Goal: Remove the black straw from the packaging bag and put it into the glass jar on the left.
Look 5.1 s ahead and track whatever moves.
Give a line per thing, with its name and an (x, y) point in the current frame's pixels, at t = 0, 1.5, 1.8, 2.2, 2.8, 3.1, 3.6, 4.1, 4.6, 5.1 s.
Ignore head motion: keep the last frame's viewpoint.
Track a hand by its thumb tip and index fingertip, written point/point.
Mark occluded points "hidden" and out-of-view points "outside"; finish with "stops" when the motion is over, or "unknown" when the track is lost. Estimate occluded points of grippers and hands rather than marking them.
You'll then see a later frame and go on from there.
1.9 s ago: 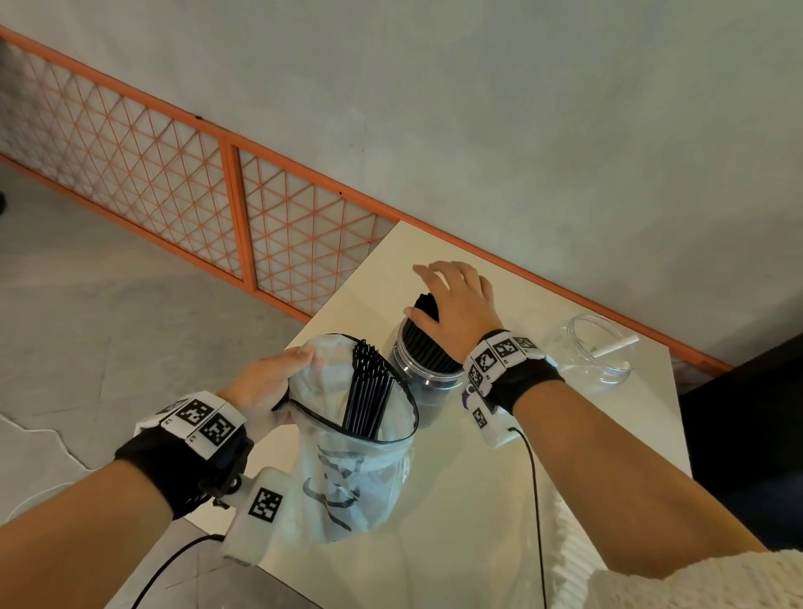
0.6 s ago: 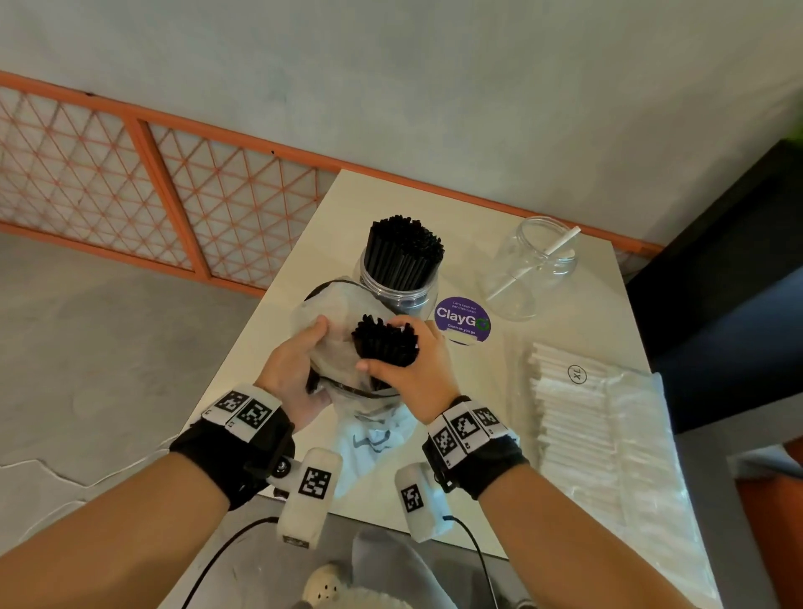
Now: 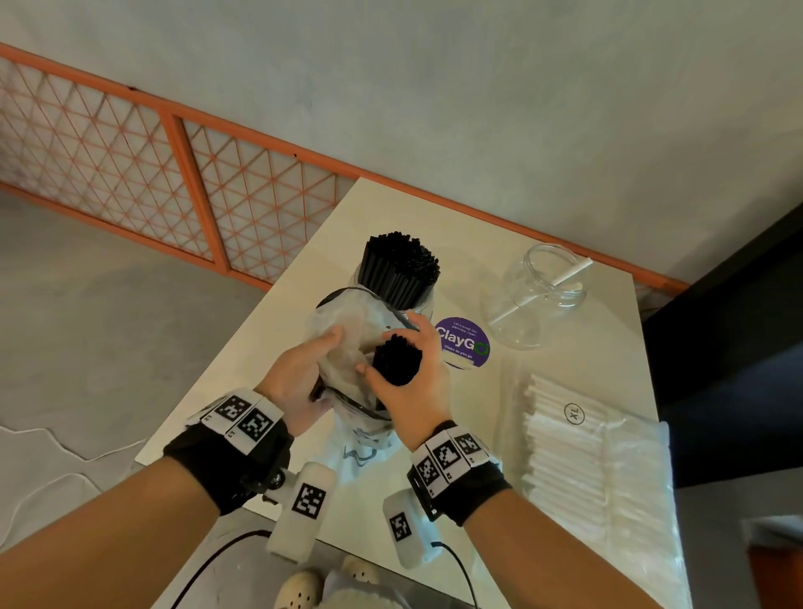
translucent bag with black zipper rim: (359, 377) (402, 406) (399, 402) (395, 415) (382, 427) (376, 430) (391, 408) (376, 405) stops
bunch of black straws: (395, 363) (470, 372) (458, 385) (453, 375) (454, 384) (457, 373) (514, 278) (437, 211) (417, 216) (414, 238)
left hand: (342, 330)/(373, 341) (375, 348)/(390, 347) (371, 345)/(363, 321) (401, 455)/(409, 422) (352, 470)/(353, 445) (346, 466)/(351, 442) (374, 420)/(380, 406) (355, 324)/(370, 279) (346, 328)/(371, 281) (348, 338)/(367, 279)
right hand: (360, 366)/(403, 315) (441, 372)/(464, 358) (429, 388)/(438, 383) (424, 387)/(433, 389) (419, 396)/(426, 398) (421, 386)/(426, 388) (458, 289)/(469, 286) (396, 221)/(404, 218) (383, 234)/(396, 223) (381, 272)/(413, 237)

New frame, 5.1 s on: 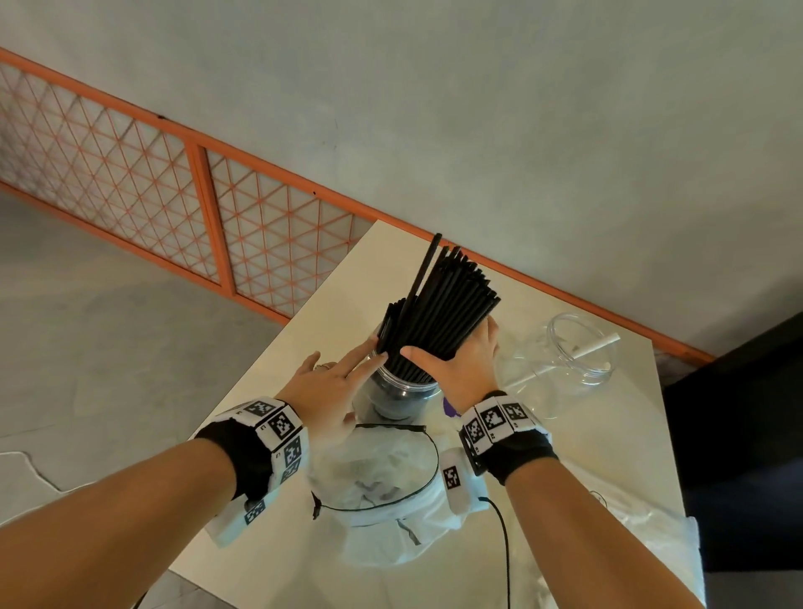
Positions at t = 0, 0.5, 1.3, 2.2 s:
bunch of black straws: (439, 311) (419, 338) hidden hidden
left hand: (359, 413)/(385, 348) (361, 419)/(376, 345) (364, 411)/(374, 335) (423, 305)/(413, 310)
right hand: (401, 347)/(437, 308) (408, 300)/(413, 277) (397, 347)/(399, 306) (396, 362)/(448, 313)

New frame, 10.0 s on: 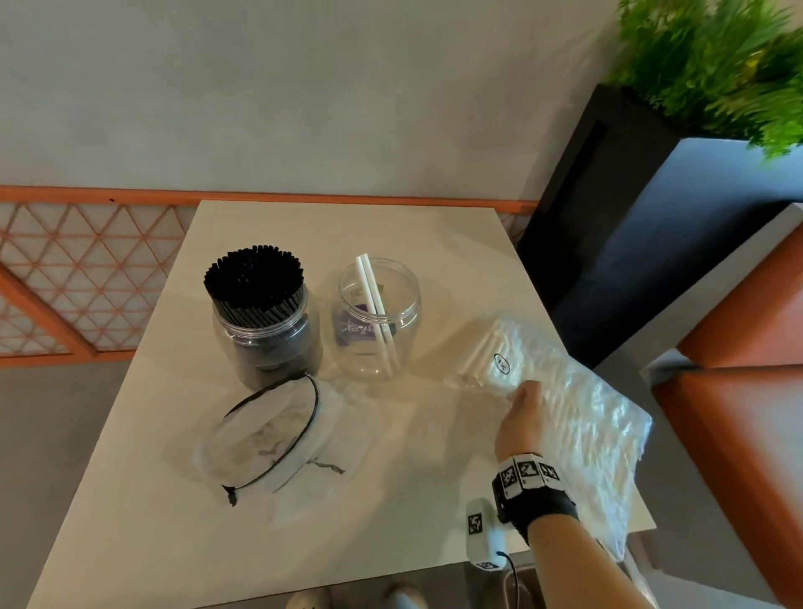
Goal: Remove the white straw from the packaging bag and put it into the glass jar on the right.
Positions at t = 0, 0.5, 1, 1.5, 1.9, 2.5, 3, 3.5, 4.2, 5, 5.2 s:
clear plastic bag of white straws: hidden (581, 397) (560, 403) (553, 399) (528, 403) (509, 397) (515, 386) (523, 380) (556, 288) (549, 325) (536, 341)

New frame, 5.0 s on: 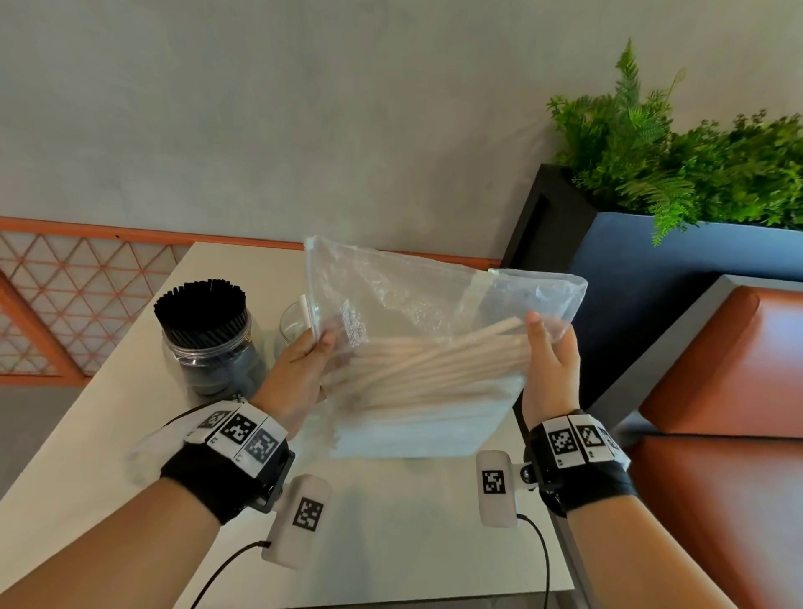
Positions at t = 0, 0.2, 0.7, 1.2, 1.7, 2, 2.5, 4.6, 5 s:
clear plastic bag of white straws: (429, 358) (425, 374) (416, 403) (417, 391) (425, 373) (418, 387) (409, 411) (213, 414) (194, 410)
left hand: (333, 333)/(345, 318) (333, 348)/(348, 333) (324, 382)/(341, 377) (334, 388)/(342, 387) (332, 367)/(337, 366) (336, 377)/(342, 378) (368, 375)/(372, 377) (183, 418)/(197, 361) (192, 404)/(199, 351)
right hand: (531, 308)/(525, 314) (513, 324)/(514, 328) (502, 347)/(510, 344) (497, 356)/(495, 371) (517, 339)/(521, 363) (492, 341)/(536, 298) (446, 411)/(444, 401) (264, 442)/(259, 447) (235, 394)/(273, 339)

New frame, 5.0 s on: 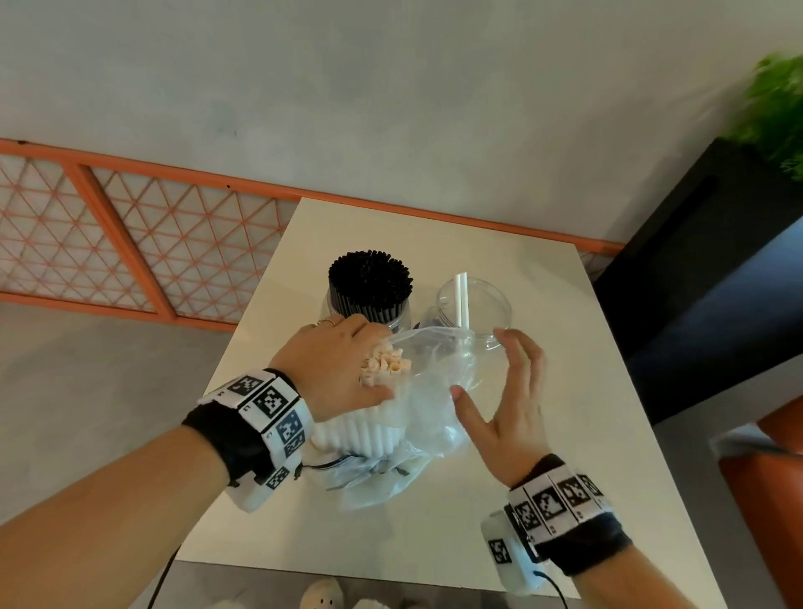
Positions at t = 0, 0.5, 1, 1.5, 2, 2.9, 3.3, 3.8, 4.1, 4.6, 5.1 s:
clear plastic bag of white straws: (391, 396) (382, 390) (379, 388) (368, 387) (368, 383) (361, 385) stops
left hand: (395, 391)/(386, 332) (388, 381)/(378, 308) (372, 410)/(396, 322) (371, 353)/(363, 311) (348, 313)/(342, 338) (315, 323)/(316, 335) (311, 342)/(312, 332) (292, 376)/(307, 350) (303, 382)/(312, 348) (306, 378)/(311, 344) (299, 373)/(309, 368)
right hand: (451, 390)/(489, 335) (430, 396)/(423, 402) (374, 434)/(408, 314) (356, 431)/(408, 323) (353, 435)/(390, 338) (362, 424)/(396, 370) (365, 421)/(400, 368) (364, 425)/(399, 367) (358, 435)/(389, 374) (367, 431)/(397, 363) (370, 434)/(394, 396)

